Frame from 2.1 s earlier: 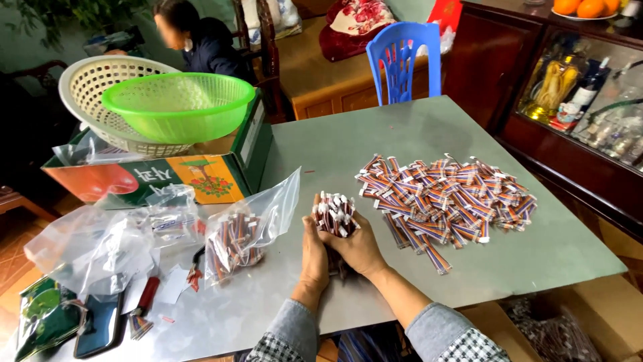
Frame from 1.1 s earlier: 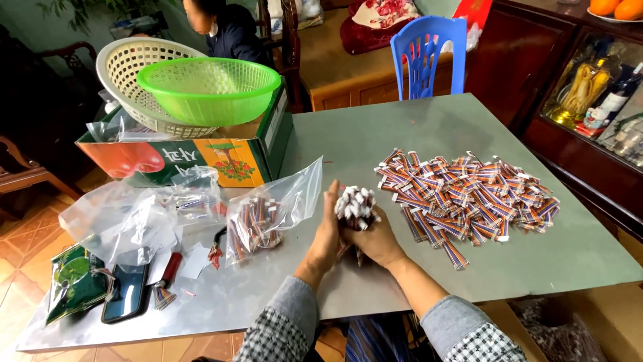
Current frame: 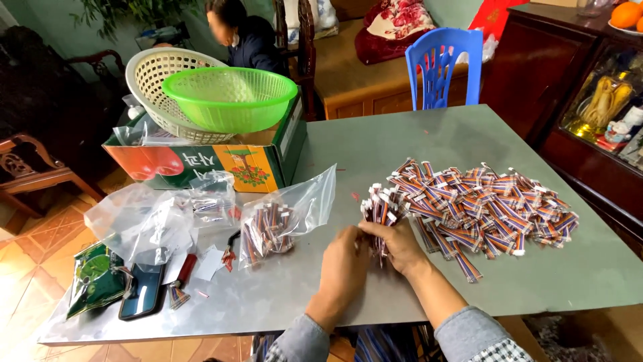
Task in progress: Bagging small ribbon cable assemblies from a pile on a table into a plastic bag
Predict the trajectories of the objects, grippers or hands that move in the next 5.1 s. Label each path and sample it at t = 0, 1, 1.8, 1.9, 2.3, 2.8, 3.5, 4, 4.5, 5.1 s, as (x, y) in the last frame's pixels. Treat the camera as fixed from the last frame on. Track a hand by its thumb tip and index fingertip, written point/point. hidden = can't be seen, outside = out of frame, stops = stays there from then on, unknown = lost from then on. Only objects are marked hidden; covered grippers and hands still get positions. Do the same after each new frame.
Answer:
clear plastic bag of ribbon cables: (281, 218) (294, 235) (291, 253) (288, 248) (287, 247) (285, 248) (293, 251) stops
bundle of ribbon cables: (381, 216) (392, 237) (351, 273) (349, 271) (337, 262) (335, 254) (318, 257) (328, 257) (328, 260) (321, 266)
left hand: (362, 248)/(364, 243) (328, 257)/(323, 261) (320, 311)/(325, 291) (310, 313)/(313, 295) (308, 298)/(312, 266) (319, 303)/(322, 288) (321, 297)/(327, 262) (327, 291)/(337, 279) (333, 277)/(324, 276) (314, 281)/(314, 269)
right hand: (362, 225)/(363, 218) (364, 243)/(369, 231) (338, 285)/(337, 284) (336, 278)/(330, 277) (320, 265)/(321, 260) (313, 256)/(323, 261) (310, 233)/(301, 243) (325, 233)/(316, 244) (325, 243)/(328, 250) (331, 277)/(327, 254)

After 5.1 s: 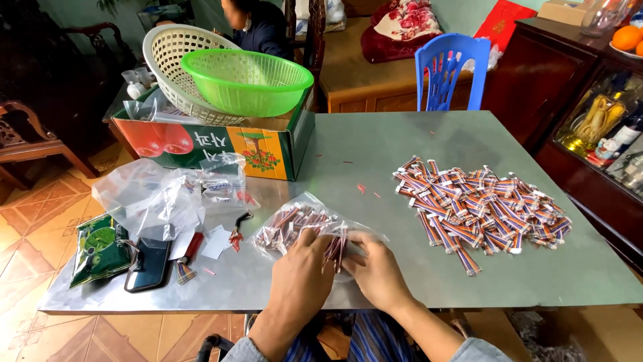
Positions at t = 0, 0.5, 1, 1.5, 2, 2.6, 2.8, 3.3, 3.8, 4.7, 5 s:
clear plastic bag of ribbon cables: (309, 231) (311, 232) (316, 227) (314, 236) (303, 215) stops
bundle of ribbon cables: (335, 248) (346, 247) (343, 236) hidden hidden hidden hidden hidden hidden hidden hidden
bundle of ribbon cables: hidden hidden hidden hidden hidden hidden (394, 224) (373, 214) (377, 217) (377, 215) (401, 235)
left hand: (328, 262)/(328, 251) (333, 273)/(341, 248) (321, 257)/(336, 226) (319, 273)/(299, 266) (310, 256)/(302, 241) (398, 234)/(392, 232) (400, 214)/(397, 237) (381, 210)/(378, 226) (386, 214)/(385, 224) (385, 216)/(378, 224) (420, 254)/(394, 236)
right hand: (344, 260)/(340, 238) (361, 232)/(355, 222) (340, 257)/(334, 260) (348, 261)/(344, 269) (382, 242)/(376, 233) (439, 244)/(436, 240) (409, 242)/(401, 233) (437, 225)/(443, 227) (419, 225)/(425, 221) (417, 214)/(430, 205) (418, 216)/(431, 213)

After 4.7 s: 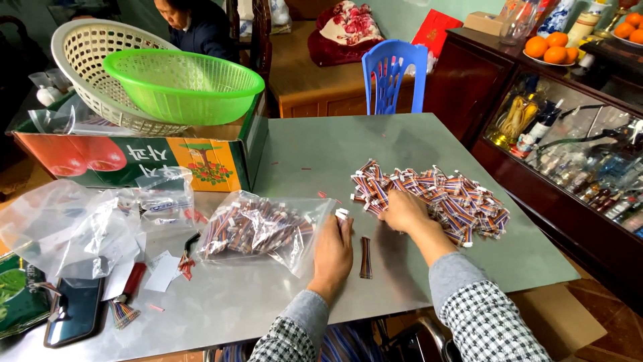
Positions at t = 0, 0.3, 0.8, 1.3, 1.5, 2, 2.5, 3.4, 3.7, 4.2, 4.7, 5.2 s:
bundle of ribbon cables: (342, 220) (367, 238) (334, 214) (344, 209) (348, 209) (345, 219) (338, 218) (340, 214) (339, 214) (341, 213) (348, 212) (350, 212)
left hand: (350, 220)/(343, 229) (386, 255)/(359, 240) (347, 220)/(343, 226) (356, 212)/(353, 225) (361, 212)/(352, 225) (357, 219)/(348, 225) (360, 230)/(352, 225) (354, 226)/(347, 221) (354, 225)/(347, 223) (361, 216)/(354, 220) (371, 225)/(352, 217) (359, 233)/(352, 227)
right hand: (378, 214)/(390, 204) (380, 217)/(391, 212) (389, 221)/(393, 222) (359, 232)/(355, 236) (360, 240)/(357, 237) (363, 243)/(353, 233) (348, 198)/(343, 186) (375, 204)/(384, 195) (381, 197)/(387, 191) (379, 190)/(379, 188) (353, 200)/(351, 193) (352, 191)/(348, 195)

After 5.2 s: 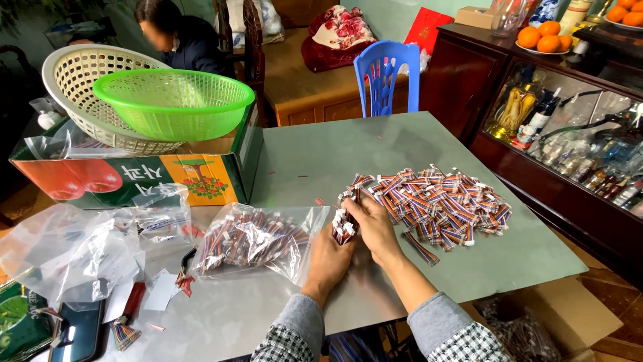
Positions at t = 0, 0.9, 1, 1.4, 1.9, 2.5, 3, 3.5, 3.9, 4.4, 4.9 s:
small bunch of ribbon cables: hidden hidden hidden hidden hidden hidden hidden hidden (366, 170) (351, 200) (387, 158)
left hand: (355, 242)/(348, 236) (371, 235)/(351, 225) (371, 236)/(349, 225) (360, 229)/(356, 225) (364, 227)/(354, 229) (346, 238)/(348, 228) (346, 237)/(345, 226) (343, 236)/(340, 230) (343, 235)/(344, 223) (349, 234)/(340, 225) (349, 235)/(341, 228)
right hand: (345, 200)/(342, 204) (359, 230)/(348, 219) (361, 228)/(349, 218) (357, 236)/(348, 224) (367, 189)/(363, 183) (370, 180)/(365, 173) (351, 197)/(360, 179) (363, 185)/(365, 183) (368, 173)/(371, 180) (357, 216)/(364, 211) (383, 171)/(381, 172)

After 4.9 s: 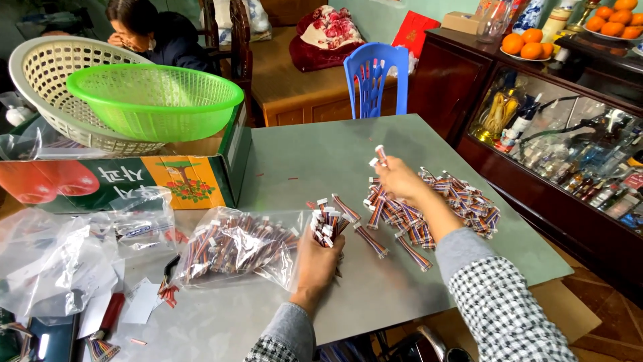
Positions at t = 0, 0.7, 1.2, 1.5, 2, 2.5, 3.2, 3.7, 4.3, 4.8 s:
small bunch of ribbon cables: (381, 161) (369, 194) (400, 199) (401, 234) (388, 186) (379, 196) (353, 184) (337, 199) (359, 203) hidden
left hand: (343, 240)/(334, 232) (343, 240)/(335, 236) (345, 239)/(335, 232) (350, 241)/(338, 232) (347, 240)/(338, 229) (344, 239)/(335, 228) (340, 241)/(337, 234) (340, 240)/(338, 228) (339, 221)/(336, 224) (370, 226)/(340, 218)
right hand: (376, 174)/(374, 175) (372, 210)/(383, 201) (400, 211)/(407, 210) (402, 257)/(413, 254) (387, 202)/(398, 198) (384, 215)/(393, 203) (357, 198)/(367, 203) (353, 216)/(359, 210) (343, 214)/(346, 217) (344, 239)/(342, 221)

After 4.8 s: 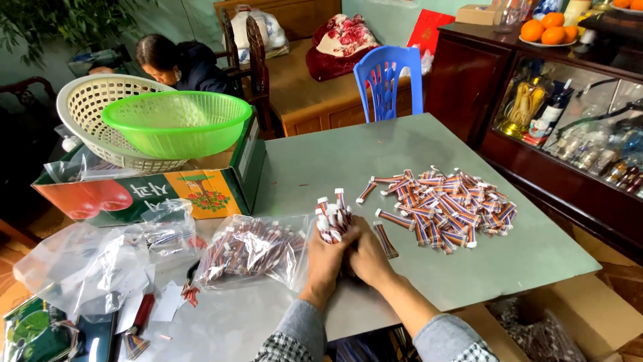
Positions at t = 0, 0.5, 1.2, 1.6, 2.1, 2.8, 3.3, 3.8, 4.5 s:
bundle of ribbon cables: (333, 220) (329, 219) (321, 222) (331, 230) (332, 229) (334, 227) (316, 226) (321, 232) (342, 232)
left hand: (363, 225)/(338, 219) (352, 220)/(332, 217) (345, 229)/(321, 213) (352, 231)/(331, 220) (351, 233)/(331, 220) (347, 233)/(330, 224) (338, 234)/(327, 221) (345, 234)/(340, 228) (361, 248)/(336, 227)
right hand: (342, 239)/(340, 221) (339, 251)/(332, 221) (351, 259)/(343, 243) (317, 215)/(315, 179) (320, 260)/(308, 200) (335, 254)/(351, 204) (354, 222)/(354, 205) (367, 246)/(373, 242) (364, 206)/(355, 203)

